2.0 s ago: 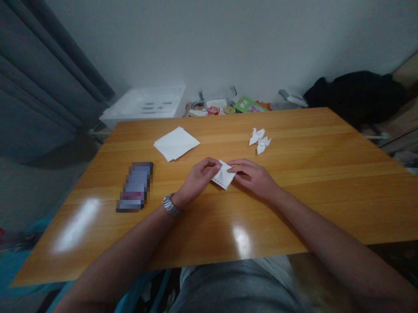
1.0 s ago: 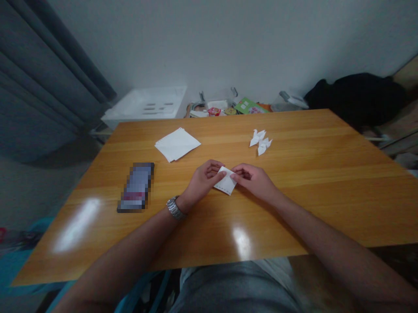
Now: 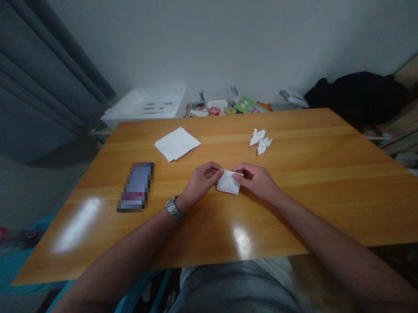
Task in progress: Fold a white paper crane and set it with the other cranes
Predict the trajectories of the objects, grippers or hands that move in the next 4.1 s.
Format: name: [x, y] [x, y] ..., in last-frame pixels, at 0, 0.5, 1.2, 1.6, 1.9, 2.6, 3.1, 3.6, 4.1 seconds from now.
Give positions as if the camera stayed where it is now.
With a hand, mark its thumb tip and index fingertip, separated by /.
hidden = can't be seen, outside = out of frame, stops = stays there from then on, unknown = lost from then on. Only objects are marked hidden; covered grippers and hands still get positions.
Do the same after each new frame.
partly folded white paper: [229, 182] [231, 189] [230, 190] [229, 188] [228, 188] [227, 188] [227, 186] [226, 183] [229, 177]

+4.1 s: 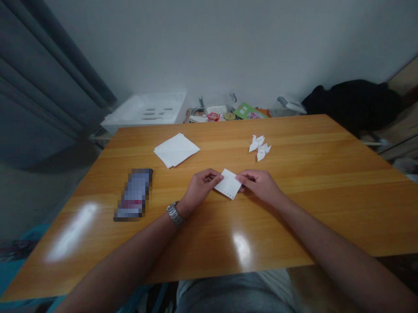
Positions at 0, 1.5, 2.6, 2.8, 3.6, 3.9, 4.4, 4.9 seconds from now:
left hand: [224, 177]/[221, 181] [225, 178]/[222, 182] [223, 175]/[220, 179] [222, 175]/[220, 179] [230, 191]/[232, 179] [231, 194]/[233, 182] [230, 196]/[233, 182] [228, 197]/[231, 190]

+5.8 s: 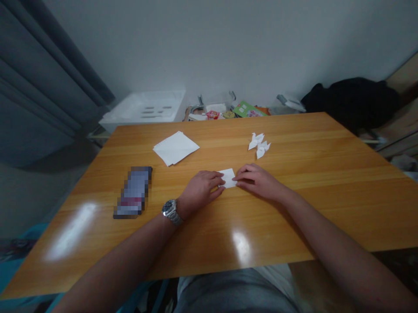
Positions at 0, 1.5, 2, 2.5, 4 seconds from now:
left hand: [224, 188]/[225, 185] [231, 198]/[236, 188] [230, 198]/[235, 190] [230, 199]/[235, 191] [228, 207]/[234, 199]

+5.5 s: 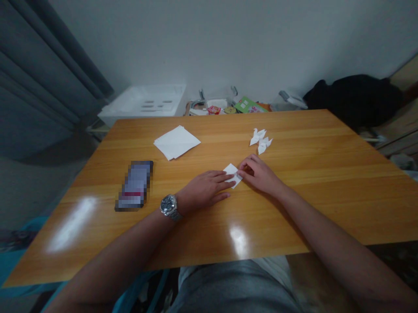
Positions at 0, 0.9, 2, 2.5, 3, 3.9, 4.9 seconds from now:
right hand: [239, 171]/[241, 172] [238, 167]/[241, 169] [237, 167]/[243, 170] [234, 168]/[242, 171] [234, 172]/[242, 172] [238, 169]/[243, 171] [238, 173]/[231, 172]

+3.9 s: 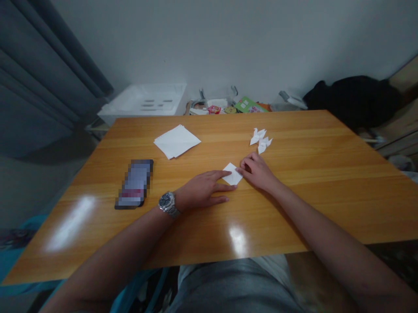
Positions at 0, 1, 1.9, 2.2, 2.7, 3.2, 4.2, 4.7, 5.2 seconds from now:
left hand: [227, 200]/[236, 189] [230, 199]/[235, 183] [224, 184]/[226, 179] [226, 181]/[225, 179] [224, 177]/[222, 177] [227, 182]/[221, 180] [224, 173]/[223, 174] [224, 173]/[225, 173] [230, 188]/[232, 178]
right hand: [238, 168]/[243, 170] [238, 172]/[231, 171] [236, 176]/[229, 173] [235, 176]/[229, 173] [231, 182]/[228, 174] [232, 180]/[228, 177] [231, 179]/[226, 176] [232, 179]/[227, 178] [238, 173]/[231, 171]

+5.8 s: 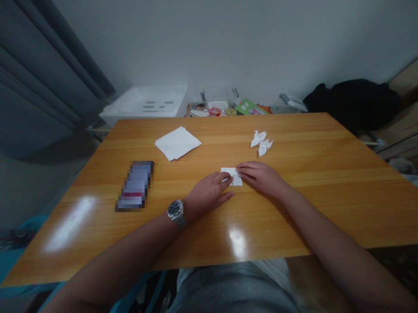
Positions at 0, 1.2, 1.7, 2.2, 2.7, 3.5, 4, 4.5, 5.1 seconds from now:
right hand: [241, 176]/[234, 174] [247, 174]/[238, 169] [245, 174]/[237, 169] [244, 175]/[237, 169] [246, 175]/[236, 168] [246, 174]/[236, 167] [243, 180]/[233, 173] [244, 176]/[234, 170] [243, 177]/[233, 166]

